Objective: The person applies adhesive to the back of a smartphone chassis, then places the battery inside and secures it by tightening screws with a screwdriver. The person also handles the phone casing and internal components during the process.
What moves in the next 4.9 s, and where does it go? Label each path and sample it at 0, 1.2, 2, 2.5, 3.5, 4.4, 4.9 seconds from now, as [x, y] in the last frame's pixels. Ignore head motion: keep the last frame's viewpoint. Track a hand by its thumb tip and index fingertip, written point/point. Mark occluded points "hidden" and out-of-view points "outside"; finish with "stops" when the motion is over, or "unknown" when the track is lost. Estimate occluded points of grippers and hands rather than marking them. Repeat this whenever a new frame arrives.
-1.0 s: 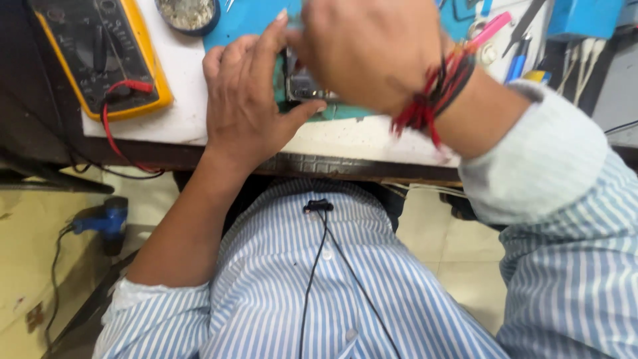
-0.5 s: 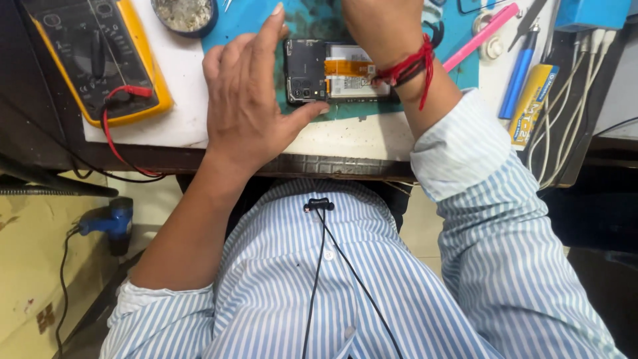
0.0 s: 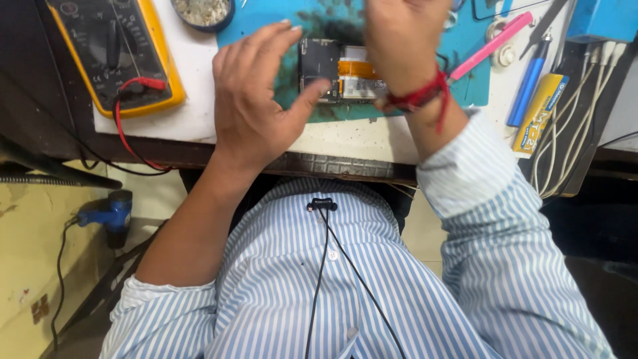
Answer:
red precision screwdriver: hidden [357, 50] [348, 57] [361, 76] [356, 80] hidden hidden
opened black smartphone: [354, 72] [354, 72] [354, 72] [344, 70] [343, 70] [338, 72] [358, 71]
left hand: [325, 89]/[294, 29] [306, 84]/[300, 77] [308, 86]/[303, 75] [326, 111]/[317, 76] [325, 112]/[318, 79] [325, 111]/[317, 76] [329, 113]/[314, 69]
right hand: outside/[373, 2] [345, 56]/[377, 19] [346, 60]/[357, 21] [360, 77]/[365, 47] [348, 88]/[371, 67] [348, 94]/[378, 84] unknown

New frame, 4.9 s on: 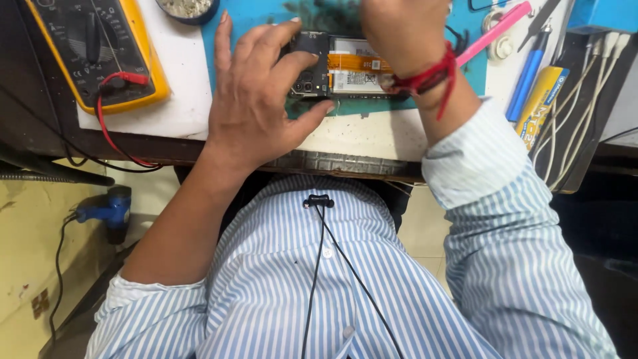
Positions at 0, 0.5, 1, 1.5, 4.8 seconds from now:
left hand: [322, 109]/[306, 64] [308, 82]/[290, 58] [295, 74]/[291, 63] [296, 75]/[294, 64] [316, 107]/[289, 17]

